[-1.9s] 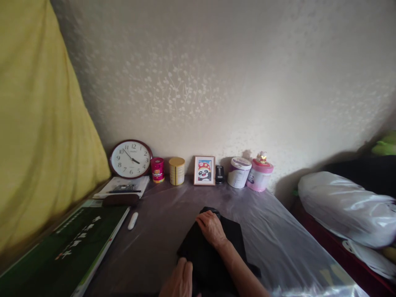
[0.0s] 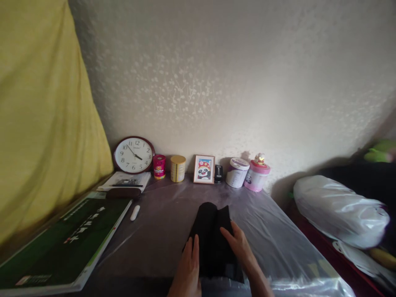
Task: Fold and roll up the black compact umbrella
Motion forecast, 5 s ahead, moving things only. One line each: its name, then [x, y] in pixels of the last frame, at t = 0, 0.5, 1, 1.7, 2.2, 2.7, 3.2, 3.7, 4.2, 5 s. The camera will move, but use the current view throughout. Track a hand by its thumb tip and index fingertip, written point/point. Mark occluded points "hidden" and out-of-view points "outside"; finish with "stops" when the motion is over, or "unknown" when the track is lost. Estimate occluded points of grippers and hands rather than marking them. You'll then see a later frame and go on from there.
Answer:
left hand: [189, 283]/[196, 238] [190, 281]/[197, 240] [192, 267]/[193, 244] [194, 271]/[198, 247] [194, 272]/[196, 238] [197, 270]/[196, 237] [191, 278]/[195, 238] [190, 281]/[194, 239] [190, 278]/[194, 245] [193, 271]/[201, 244]

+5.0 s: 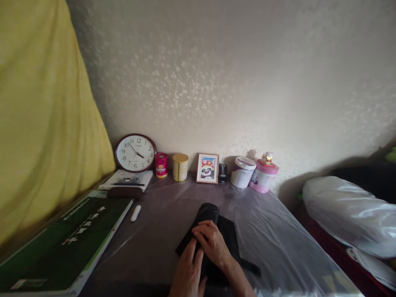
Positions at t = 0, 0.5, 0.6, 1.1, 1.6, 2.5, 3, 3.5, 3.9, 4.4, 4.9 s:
left hand: [195, 277]/[204, 248] [194, 284]/[200, 241] [194, 285]/[200, 240] [191, 285]/[198, 240] [192, 286]/[198, 240] [189, 282]/[194, 249] [194, 281]/[204, 246] [190, 288]/[201, 242] [191, 286]/[200, 241] [189, 282]/[198, 238] [188, 282]/[196, 238]
right hand: [197, 231]/[191, 233] [203, 208]/[198, 210] [210, 205]/[206, 204] [236, 226]/[234, 227] [231, 222]/[230, 232] [201, 214]/[199, 216] [193, 227]/[189, 234] [201, 214]/[195, 214] [205, 214]/[201, 210] [235, 221]/[231, 219] [227, 220]/[225, 227]

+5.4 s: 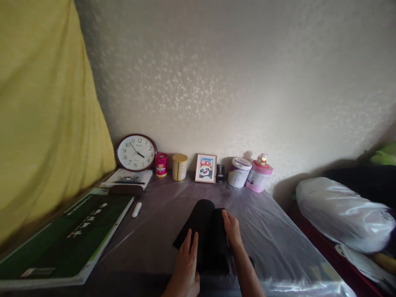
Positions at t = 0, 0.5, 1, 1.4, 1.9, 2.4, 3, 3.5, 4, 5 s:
left hand: [189, 275]/[197, 234] [189, 277]/[195, 239] [185, 270]/[186, 244] [193, 267]/[198, 240] [185, 274]/[195, 235] [181, 266]/[189, 229] [176, 246]/[183, 228] [181, 254]/[183, 234] [183, 268]/[185, 232] [183, 275]/[185, 236]
right hand: [223, 210]/[220, 220] [204, 206]/[203, 205] [191, 219]/[188, 223] [190, 222]/[185, 227] [199, 207]/[194, 207] [220, 229]/[214, 227] [230, 223]/[226, 222] unknown

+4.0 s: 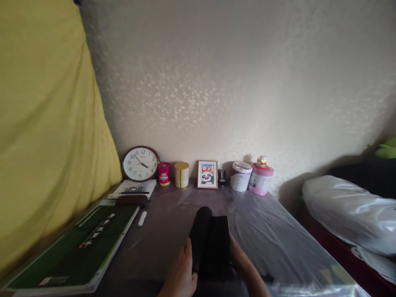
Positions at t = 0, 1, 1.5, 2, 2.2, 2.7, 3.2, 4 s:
left hand: [188, 275]/[189, 238] [188, 281]/[189, 243] [191, 272]/[189, 249] [192, 284]/[197, 243] [191, 284]/[196, 242] [187, 289]/[193, 243] [188, 287]/[192, 242] [187, 288]/[191, 247]
right hand: [220, 237]/[215, 234] [200, 219]/[201, 216] [195, 222]/[193, 227] [196, 225]/[191, 226] [198, 214]/[193, 216] [228, 219]/[226, 217] [224, 233]/[224, 231] [196, 225]/[196, 221]

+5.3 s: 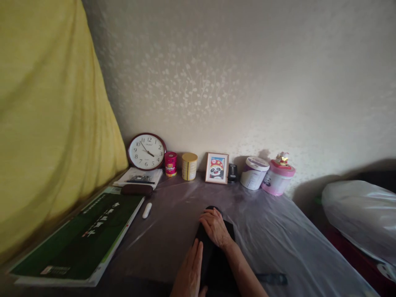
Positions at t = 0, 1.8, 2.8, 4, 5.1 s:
black compact umbrella: [212, 250] [209, 249] [208, 248] [210, 248] [204, 245]
left hand: [195, 289]/[202, 245] [190, 288]/[193, 242] [193, 276]/[197, 246] [187, 277]/[193, 241] [185, 278]/[189, 239]
right hand: [203, 219]/[197, 223] [207, 222]/[207, 215] [196, 227]/[193, 236] [217, 209]/[215, 206] [204, 228]/[205, 220]

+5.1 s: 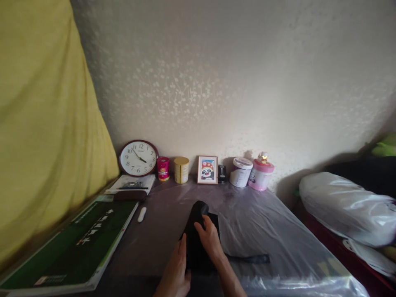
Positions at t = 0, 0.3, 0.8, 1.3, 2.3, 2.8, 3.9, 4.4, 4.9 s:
left hand: [182, 271]/[185, 236] [181, 269]/[182, 234] [180, 267]/[175, 230] [181, 267]/[178, 236] [180, 269]/[179, 240] [181, 267]/[179, 238] [180, 265]/[178, 240] [179, 266]/[181, 233] [177, 267]/[176, 238]
right hand: [198, 223]/[199, 216] [188, 225]/[189, 219] [181, 226]/[180, 238] [181, 236]/[180, 245] [210, 207]/[208, 204] [212, 221]/[213, 218] [185, 226]/[181, 224] [184, 229]/[179, 226] [183, 227]/[177, 227]

